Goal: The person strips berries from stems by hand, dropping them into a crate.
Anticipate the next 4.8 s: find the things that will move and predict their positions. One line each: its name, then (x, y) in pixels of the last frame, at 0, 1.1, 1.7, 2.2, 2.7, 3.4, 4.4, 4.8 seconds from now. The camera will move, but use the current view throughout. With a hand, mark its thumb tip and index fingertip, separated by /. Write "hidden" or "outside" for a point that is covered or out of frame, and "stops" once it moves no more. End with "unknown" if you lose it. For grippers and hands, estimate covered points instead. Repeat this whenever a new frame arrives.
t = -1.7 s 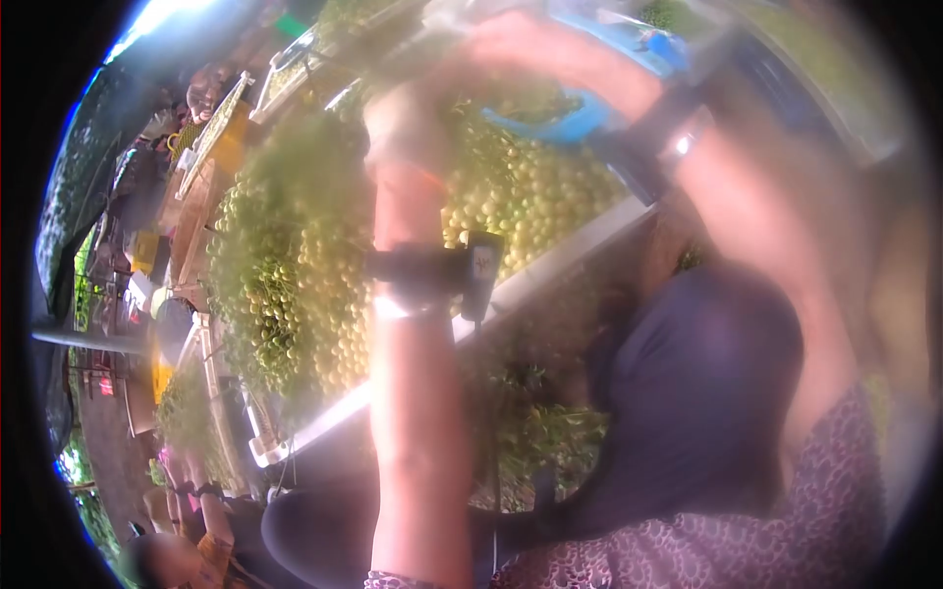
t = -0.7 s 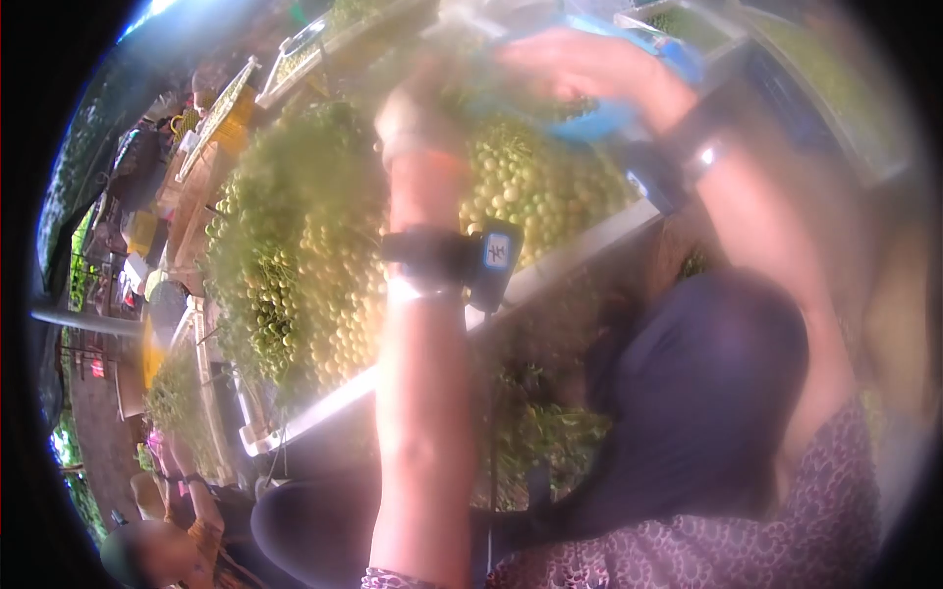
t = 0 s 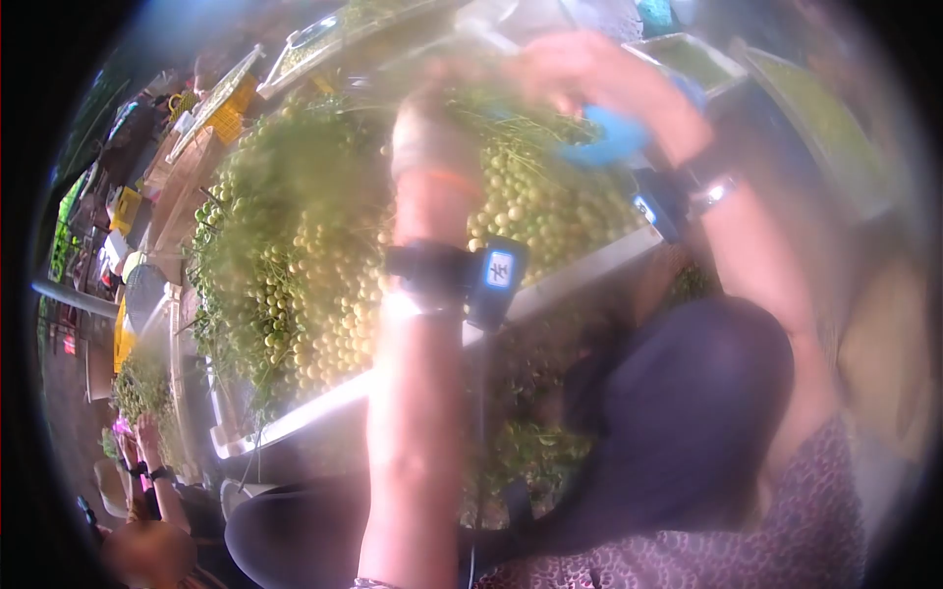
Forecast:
bundle of mostly stripped green stems: (469, 96) (249, 226) (272, 276) (333, 230) (310, 251) (330, 239) (304, 249) (301, 243)
left hand: (442, 68)/(471, 69) (269, 199)/(278, 182) (244, 245)/(263, 237) (312, 196)/(334, 210) (280, 223)/(302, 221) (315, 218)/(314, 210) (256, 233)/(282, 221) (263, 233)/(289, 211)
right hand: (528, 65)/(518, 82) (480, 138)/(456, 128) (325, 206)/(337, 203) (352, 217)/(351, 210) (397, 189)/(387, 181) (375, 227)/(384, 211) (403, 217)/(385, 202) (358, 226)/(365, 216)

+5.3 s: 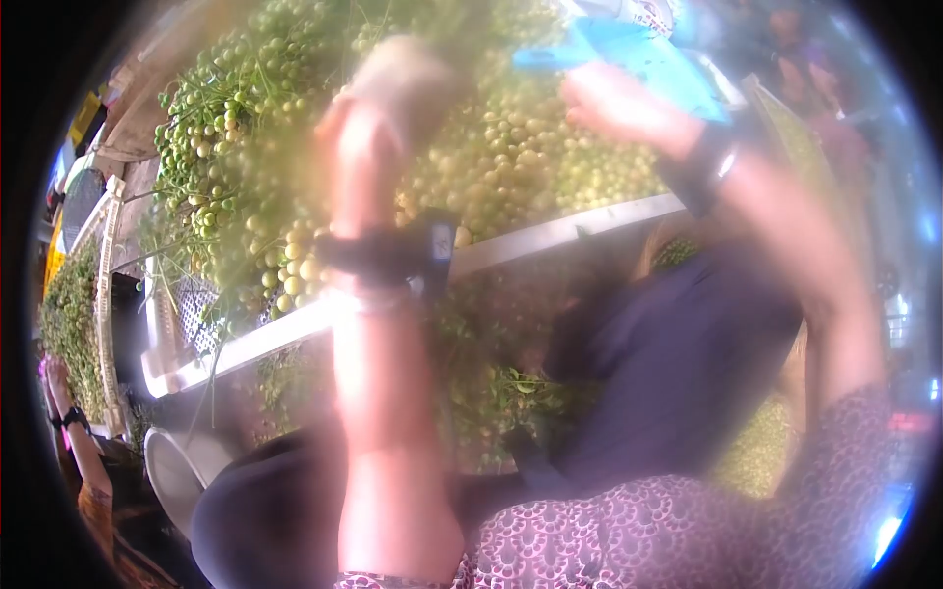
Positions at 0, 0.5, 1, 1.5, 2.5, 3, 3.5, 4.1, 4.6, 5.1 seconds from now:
bundle of mostly stripped green stems: (442, 110) (442, 114) (445, 121) (466, 132) (483, 135) (474, 123) (509, 126) (476, 128) (498, 137) (478, 133)
left hand: (397, 95)/(413, 90) (447, 79)/(455, 72) (460, 82)/(472, 67) (463, 119)/(477, 94) (463, 116)/(484, 97) (476, 111)/(491, 96) (521, 116)/(537, 112) (484, 106)/(485, 90) (512, 142)/(521, 114) (460, 108)/(452, 117)
right hand: (559, 92)/(575, 110) (577, 115)/(584, 124) (578, 114)/(591, 124) (548, 104)/(558, 111) (567, 100)/(570, 107) (563, 128)/(552, 131) (558, 86)/(567, 90) (585, 116)/(596, 117) (562, 92)/(561, 104) (626, 263)/(603, 258)

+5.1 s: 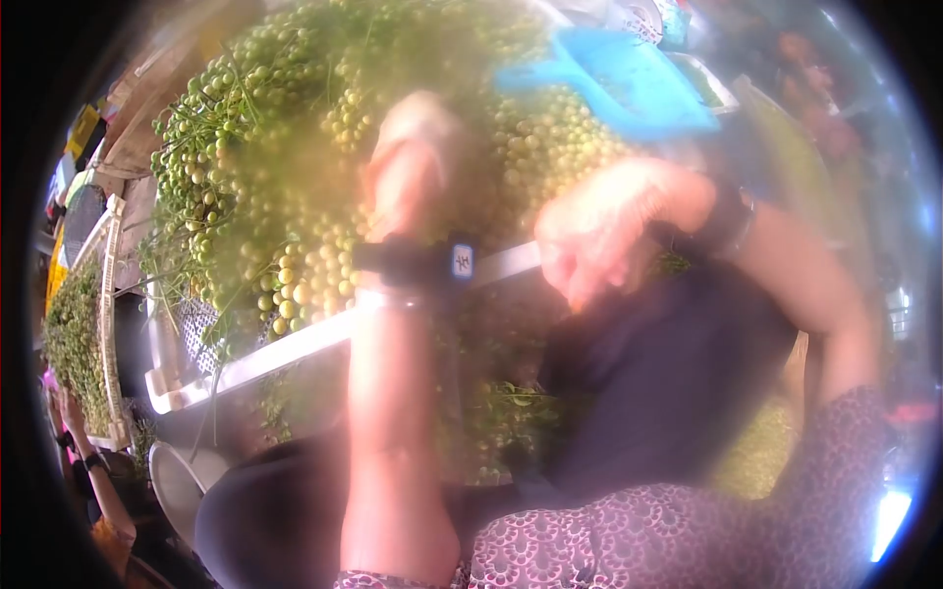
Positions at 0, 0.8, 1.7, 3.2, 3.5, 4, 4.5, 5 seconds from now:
bundle of mostly stripped green stems: (460, 155) (448, 145) (389, 140) (239, 190) (258, 219) (302, 178) (434, 231) (468, 396)
bunch of stems with green berries: hidden hidden hidden hidden hidden (404, 91) (388, 107) (423, 74)
left hand: (441, 131)/(434, 140) (438, 132)/(428, 138) (321, 94)/(375, 63) (170, 159)/(209, 142) (180, 181)/(215, 168) (249, 126)/(269, 133) (451, 201)/(452, 209) (473, 371)/(482, 379)
right hand: (602, 285)/(581, 279) (495, 149)/(478, 129) (457, 93)/(433, 85) (427, 119)/(431, 103) (373, 81)/(381, 90) (451, 61)/(451, 66) (410, 97)/(402, 79) (455, 73)/(445, 39)

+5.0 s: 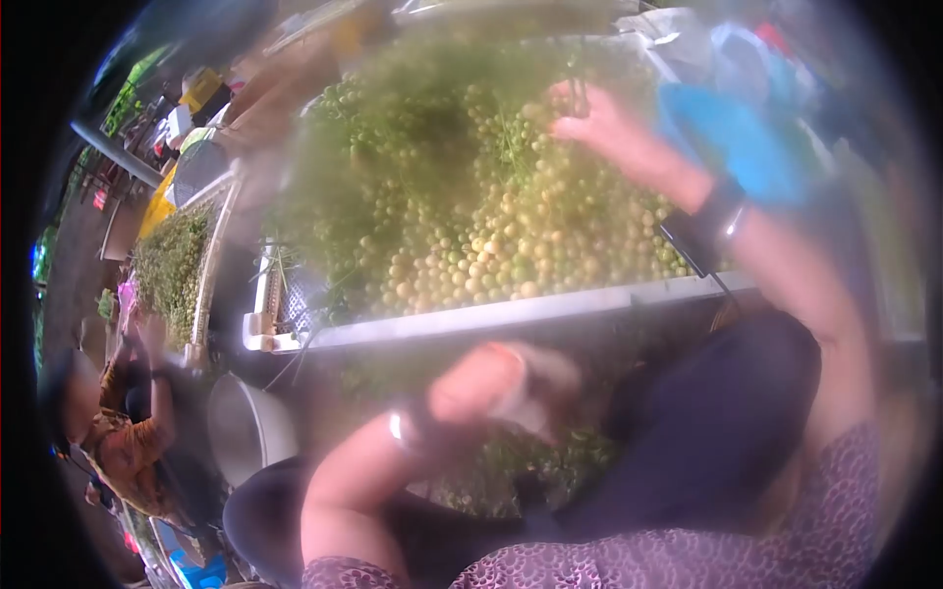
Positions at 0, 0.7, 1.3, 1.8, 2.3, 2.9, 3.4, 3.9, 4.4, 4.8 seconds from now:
bunch of stems with green berries: (530, 125) (471, 128) (473, 150) (464, 169) (478, 160) (480, 161) (489, 159) (494, 160) stops
left hand: (528, 383)/(534, 393) (444, 119)/(450, 87) (475, 139)/(478, 102) (481, 136)/(477, 115) (495, 126)/(487, 111) (463, 133)/(470, 134) (483, 142)/(490, 136) (474, 167)/(484, 128) (499, 151)/(494, 144) (489, 136)/(504, 131)
right hand: (557, 127)/(552, 93) (510, 111)/(498, 66) (510, 135)/(504, 121) (438, 139)/(450, 126) (450, 131)/(459, 121) (491, 139)/(474, 122) (510, 119)/(503, 109) (542, 138)/(516, 119) (529, 143)/(514, 134) (528, 151)/(520, 139)

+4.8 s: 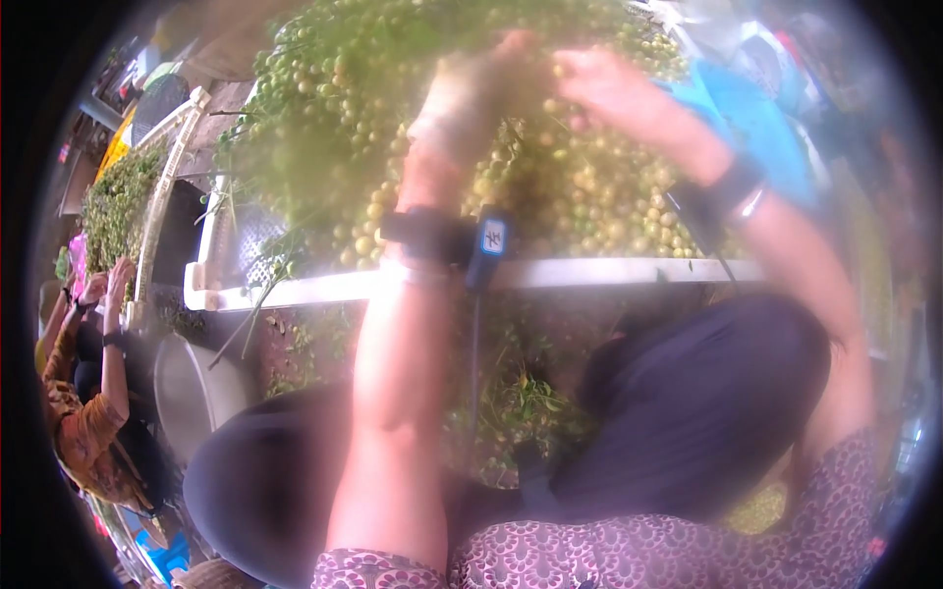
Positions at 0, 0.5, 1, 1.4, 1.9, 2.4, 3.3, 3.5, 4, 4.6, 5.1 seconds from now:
bunch of stems with green berries: (528, 96) (521, 111) (524, 80) (544, 81) (535, 81) (523, 80) (551, 81) (549, 83) (550, 79) (537, 71) (541, 71)
left hand: (530, 61)/(543, 61) (521, 48)/(529, 55) (479, 66)/(507, 26) (516, 36)/(538, 26) (462, 22)/(510, 20) (471, 18)/(510, 18) (521, 54)/(540, 29) (526, 66)/(530, 37) (542, 35)/(553, 29) (524, 17)/(558, 28) (538, 24)/(572, 43)
right hand: (563, 90)/(549, 77) (498, 50)/(516, 55) (606, 92)/(592, 59) (577, 119)/(559, 82) (592, 90)/(572, 66) (588, 116)/(591, 99) (560, 79)/(550, 51) (566, 95)/(567, 73) (572, 56)/(554, 46) (531, 76)/(522, 52) (546, 72)/(546, 72)

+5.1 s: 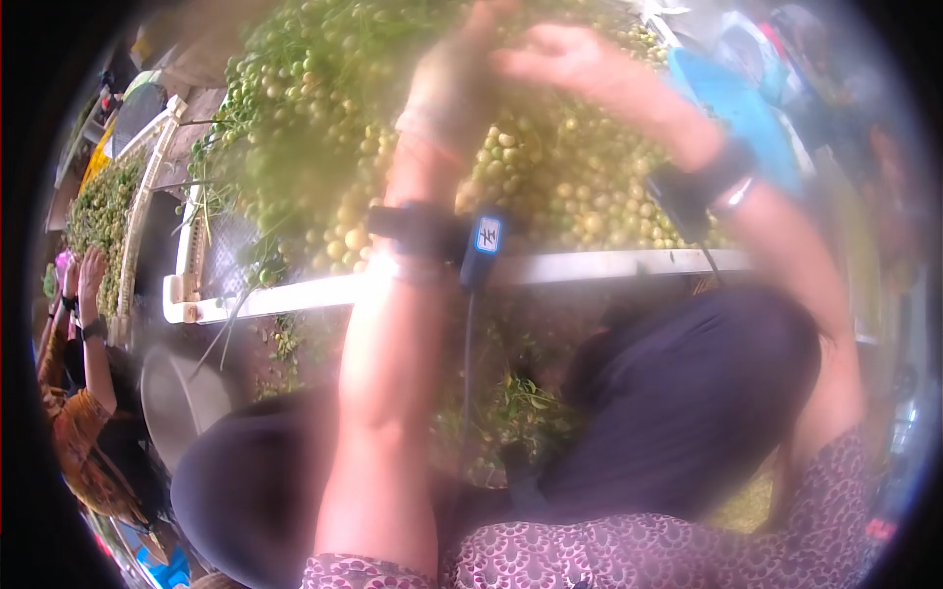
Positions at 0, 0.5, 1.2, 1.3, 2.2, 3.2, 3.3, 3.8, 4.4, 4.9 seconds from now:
bunch of stems with green berries: (508, 62) (513, 65) (515, 65) (510, 64) (480, 88) (504, 93) (502, 88) (501, 71) (492, 72) (492, 66)
left hand: (503, 14)/(540, 32) (483, 20)/(506, 39) (483, 42)/(486, 40) (479, 43)/(482, 42) (412, 25)/(444, 28) (499, 79)/(490, 70) (499, 68)/(494, 54) (477, 51)/(492, 35) (445, 36)/(474, 27) (442, 76)/(467, 24)
right hand: (514, 62)/(515, 63) (574, 88)/(553, 57) (580, 111)/(540, 85) (596, 114)/(559, 94) (564, 118)/(530, 83) (497, 52)/(492, 31) (515, 49)/(502, 39) (555, 97)/(543, 43) (575, 124)/(563, 112) (578, 116)/(583, 123)

